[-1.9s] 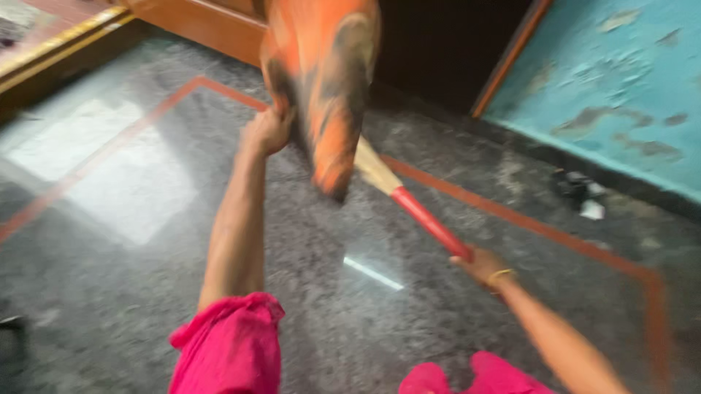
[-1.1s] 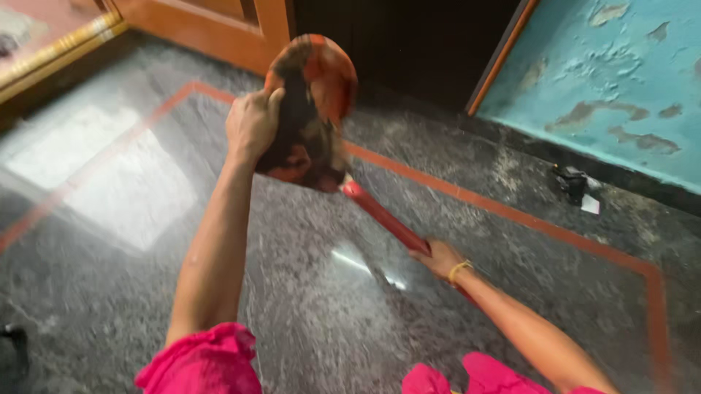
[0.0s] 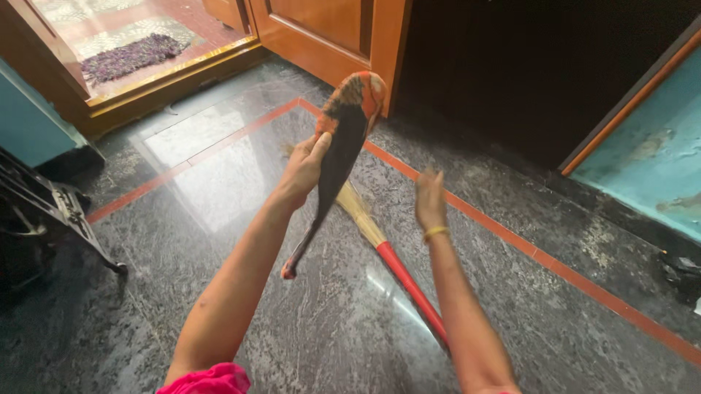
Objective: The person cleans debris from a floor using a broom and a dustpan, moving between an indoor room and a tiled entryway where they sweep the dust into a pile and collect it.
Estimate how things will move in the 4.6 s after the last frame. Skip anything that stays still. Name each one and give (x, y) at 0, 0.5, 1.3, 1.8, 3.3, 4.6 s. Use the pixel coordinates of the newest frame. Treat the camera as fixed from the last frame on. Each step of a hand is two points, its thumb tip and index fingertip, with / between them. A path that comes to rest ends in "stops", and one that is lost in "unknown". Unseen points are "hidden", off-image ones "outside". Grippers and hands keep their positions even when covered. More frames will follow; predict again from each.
orange and black floral mat: (342, 148) (351, 161) (385, 247) (372, 236) (336, 243) (235, 127)
left hand: (327, 138)/(342, 137) (319, 134)/(346, 136) (365, 231)/(358, 184) (333, 190)/(343, 194) (259, 185)/(263, 188) (361, 254)/(359, 247)
right hand: (428, 177)/(454, 163) (392, 225)/(379, 233) (347, 208)/(351, 203) (349, 206)/(358, 187) (342, 204)/(340, 194) (364, 265)/(369, 254)

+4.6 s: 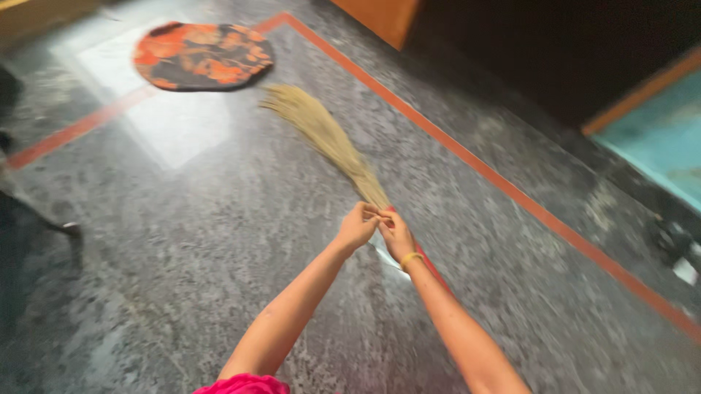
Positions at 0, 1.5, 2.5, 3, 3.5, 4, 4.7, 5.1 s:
red-handled grass broom: (384, 206) (469, 176) (576, 319) (461, 393) (583, 333) outside (530, 296) (647, 324)
left hand: (377, 215)/(372, 206) (432, 203)/(430, 195) (541, 234)/(535, 216) (487, 254)/(476, 234) (459, 269)/(449, 251) (518, 291)/(510, 273) (550, 298)/(545, 285) (552, 307)/(549, 296)
right hand: (377, 224)/(381, 211) (471, 232)/(470, 242) (574, 384)/(589, 376) outside outside/(605, 392) outside (511, 316)/(520, 304) (612, 363)/(622, 366)

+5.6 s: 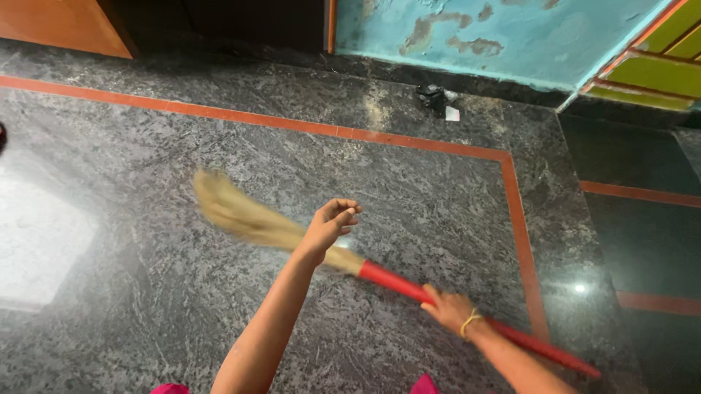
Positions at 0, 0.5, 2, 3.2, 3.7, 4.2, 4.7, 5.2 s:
red-handled grass broom: (364, 268) (406, 205) (405, 175) (429, 198) (435, 149) (411, 127) (418, 103) (566, 0)
left hand: (350, 210)/(354, 206) (333, 217)/(338, 214) (358, 204)/(363, 201) (394, 212)/(400, 213) (445, 134)/(450, 139) (485, 65)/(484, 83) outside unknown
right hand: (423, 306)/(427, 286) (447, 267)/(457, 252) (429, 223)/(436, 217) (467, 256)/(478, 236) (477, 206)/(486, 181) (544, 237)/(547, 231) (686, 260)/(670, 233) outside

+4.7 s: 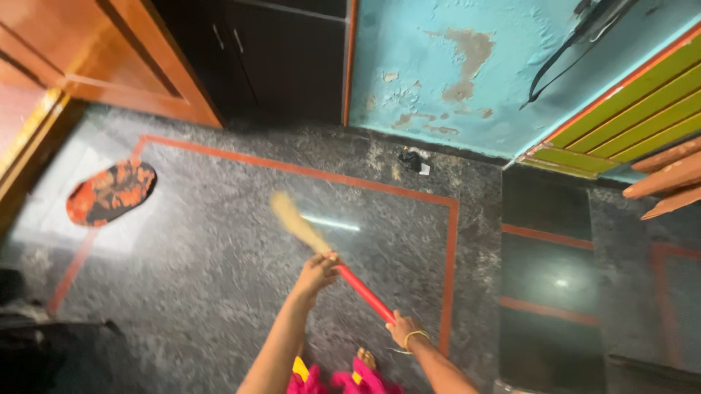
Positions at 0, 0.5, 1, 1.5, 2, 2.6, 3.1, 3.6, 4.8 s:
red-handled grass broom: (336, 264) (387, 236) (330, 255) (354, 143) (390, 137) (393, 168) (443, 159) (463, 199) (495, 159)
left hand: (334, 258)/(338, 259) (302, 273)/(307, 269) (318, 215)/(324, 213) (316, 160)/(319, 159) (378, 147)/(379, 150) (397, 148)/(396, 149) (445, 194)/(443, 192) (476, 207)/(471, 206) (516, 193)/(509, 192)
right hand: (385, 322)/(394, 312) (423, 295)/(435, 287) (398, 274)/(402, 262) (387, 199)/(393, 195) (427, 170)/(429, 175) (432, 184)/(429, 176) (476, 198)/(476, 200) (524, 218)/(513, 209) (559, 176)/(548, 165)

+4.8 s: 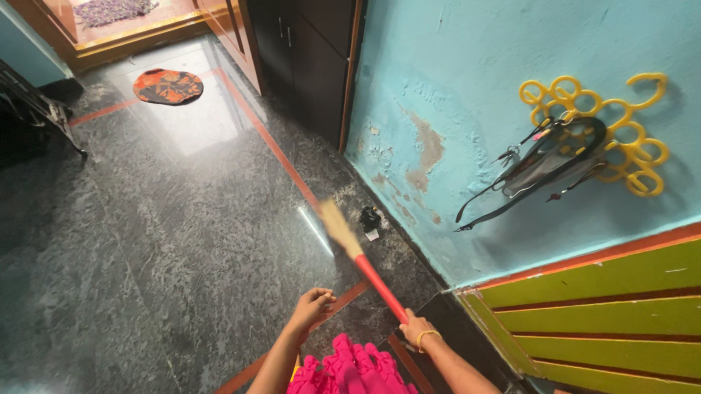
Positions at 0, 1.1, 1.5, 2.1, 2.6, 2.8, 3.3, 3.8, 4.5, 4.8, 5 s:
red-handled grass broom: (359, 257) (210, 261) (42, 283) outside outside outside outside outside outside outside outside
left hand: (328, 295)/(331, 292) (213, 293)/(215, 286) (63, 304)/(54, 297) outside outside outside outside outside outside outside outside
right hand: (399, 323)/(406, 306) (194, 244)/(201, 249) (27, 261)/(22, 276) outside outside outside outside outside outside outside outside

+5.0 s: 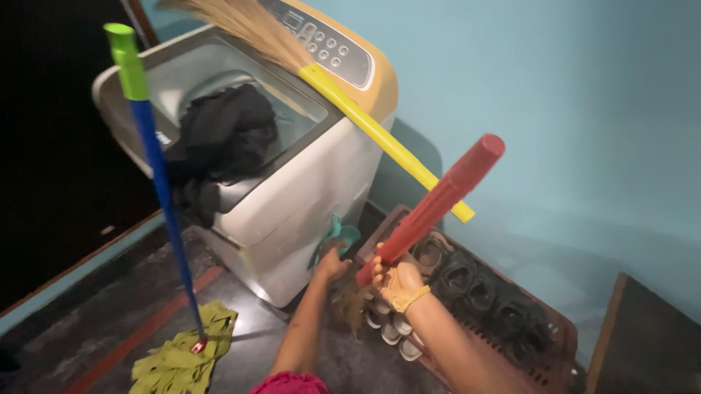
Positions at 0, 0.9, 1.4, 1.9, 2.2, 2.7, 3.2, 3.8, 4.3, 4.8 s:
red-handled grass broom: (367, 274) (375, 296) (418, 387) outside outside hidden hidden hidden hidden hidden
teal plastic dustpan: (340, 239) (364, 254) (385, 299) outside outside outside hidden hidden hidden hidden
left hand: (352, 263)/(346, 245) (355, 264)/(356, 247) (383, 316)/(381, 305) outside outside outside unknown
right hand: (396, 244)/(381, 248) (406, 275)/(394, 275) (450, 360)/(439, 353) outside outside unknown

